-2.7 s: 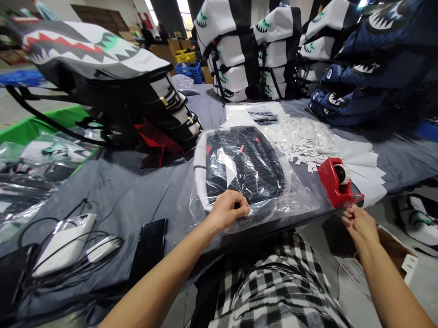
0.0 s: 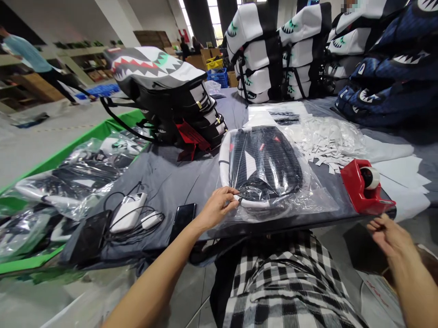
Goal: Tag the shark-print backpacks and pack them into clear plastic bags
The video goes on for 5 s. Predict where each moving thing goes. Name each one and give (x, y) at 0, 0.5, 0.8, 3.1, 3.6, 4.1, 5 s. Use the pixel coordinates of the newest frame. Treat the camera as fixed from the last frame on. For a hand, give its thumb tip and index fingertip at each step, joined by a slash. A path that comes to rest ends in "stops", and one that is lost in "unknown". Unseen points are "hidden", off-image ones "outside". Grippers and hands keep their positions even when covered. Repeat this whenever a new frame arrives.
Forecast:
backpack in clear plastic bag: (262, 167) (257, 166) (254, 166) (72, 152) stops
black and white shark-print backpack: (152, 71) (152, 71) (152, 71) (146, 73) (162, 75) (254, 176) (245, 168)
right hand: (372, 208)/(383, 223) (241, 205)/(250, 198) (248, 196)/(254, 188) (200, 104)/(203, 105) (206, 82)/(212, 81) unknown

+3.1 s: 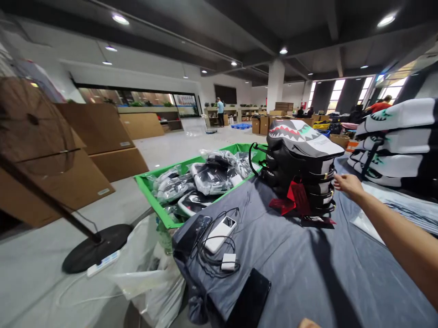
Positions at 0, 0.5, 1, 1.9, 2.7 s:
black and white shark-print backpack: (301, 146) (323, 157) outside (379, 311) (336, 258)
right hand: (330, 179)/(334, 182) (364, 173)/(374, 175) unknown

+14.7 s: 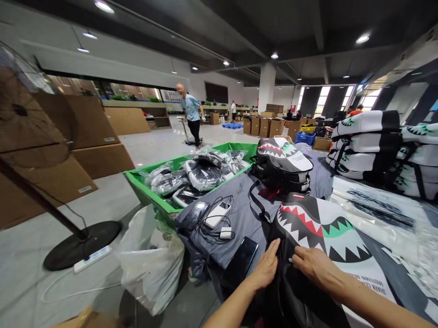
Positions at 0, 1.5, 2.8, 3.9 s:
black and white shark-print backpack: (322, 260) (318, 264) (329, 251) (325, 252)
left hand: (278, 257)/(280, 240) outside outside outside
right hand: (299, 259)/(299, 267) (268, 227)/(268, 228) (379, 271)/(376, 266) outside

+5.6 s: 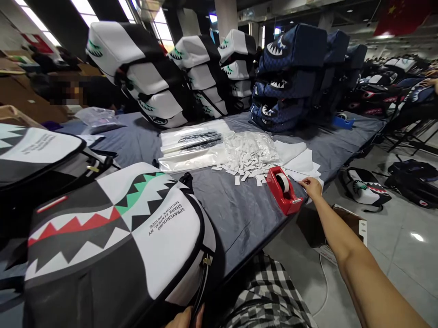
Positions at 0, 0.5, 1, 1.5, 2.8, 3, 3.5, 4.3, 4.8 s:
white tissue paper sheet: (301, 169) (303, 171) (292, 164) (212, 272) outside outside outside (198, 305) (200, 295)
right hand: (296, 178)/(302, 183) (298, 172)/(303, 179) (293, 158)/(294, 165) (230, 263)/(227, 250) outside/(197, 316) outside/(196, 320) outside/(192, 324) (206, 269)/(215, 265) (203, 263)/(214, 255)

